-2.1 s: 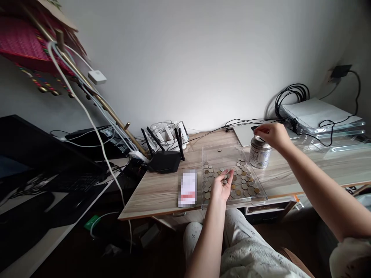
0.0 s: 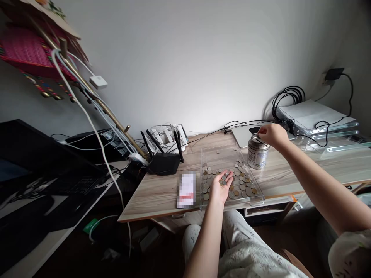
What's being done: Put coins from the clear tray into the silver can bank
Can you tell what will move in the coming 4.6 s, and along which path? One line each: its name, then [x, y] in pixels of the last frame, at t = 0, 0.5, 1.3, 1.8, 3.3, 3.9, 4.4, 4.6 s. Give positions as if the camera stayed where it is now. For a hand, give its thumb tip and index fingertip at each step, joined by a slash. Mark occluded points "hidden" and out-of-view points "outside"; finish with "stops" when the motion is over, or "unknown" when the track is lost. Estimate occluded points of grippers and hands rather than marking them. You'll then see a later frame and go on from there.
left hand: [223, 174]/[225, 171] [221, 171]/[225, 171] [221, 171]/[228, 169] [220, 170]/[229, 169] [217, 171]/[226, 167] [214, 169]/[224, 165] [221, 160]/[222, 159] [224, 167]/[220, 165]
right hand: [258, 136]/[258, 136] [231, 170]/[228, 170] [254, 138]/[256, 137] [232, 166]/[230, 166] [256, 137]/[258, 136] [242, 148]/[239, 147] [236, 153]/[234, 150] [228, 178]/[228, 172]

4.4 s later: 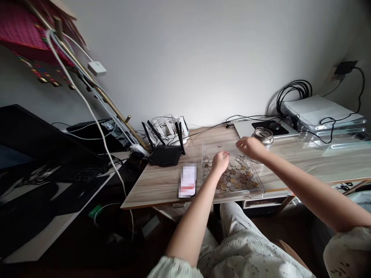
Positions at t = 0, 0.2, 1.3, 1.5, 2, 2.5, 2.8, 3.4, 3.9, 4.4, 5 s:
left hand: [223, 154]/[224, 152] [226, 161]/[221, 159] [229, 192]/[233, 190] [227, 192]/[231, 191] [228, 192]/[231, 191] [224, 165]/[226, 165] [226, 166]/[229, 165] [229, 167]/[230, 165] [233, 164]/[233, 169] [228, 162]/[233, 170] [223, 165]/[230, 164]
right hand: [238, 146]/[236, 143] [229, 171]/[229, 166] [251, 185]/[246, 184] [255, 185]/[250, 187] [260, 186]/[257, 188] [234, 174]/[236, 174] [228, 163]/[231, 167] [242, 154]/[239, 155] [246, 142]/[247, 140] [233, 166]/[232, 166] [264, 131]/[263, 132]

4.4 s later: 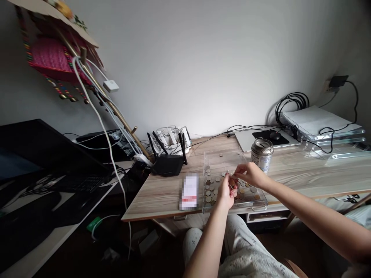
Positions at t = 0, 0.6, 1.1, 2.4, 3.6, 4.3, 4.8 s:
left hand: [230, 172]/[235, 180] [225, 175]/[232, 173] [230, 179]/[232, 173] [225, 174]/[231, 174] [227, 175]/[234, 173] [218, 173]/[229, 169] [228, 174]/[236, 170]
right hand: [234, 176]/[234, 176] [264, 141]/[264, 142] [265, 142]/[264, 141] [233, 181]/[229, 181] [237, 176]/[235, 174] [230, 191]/[227, 190] [264, 142]/[265, 143]

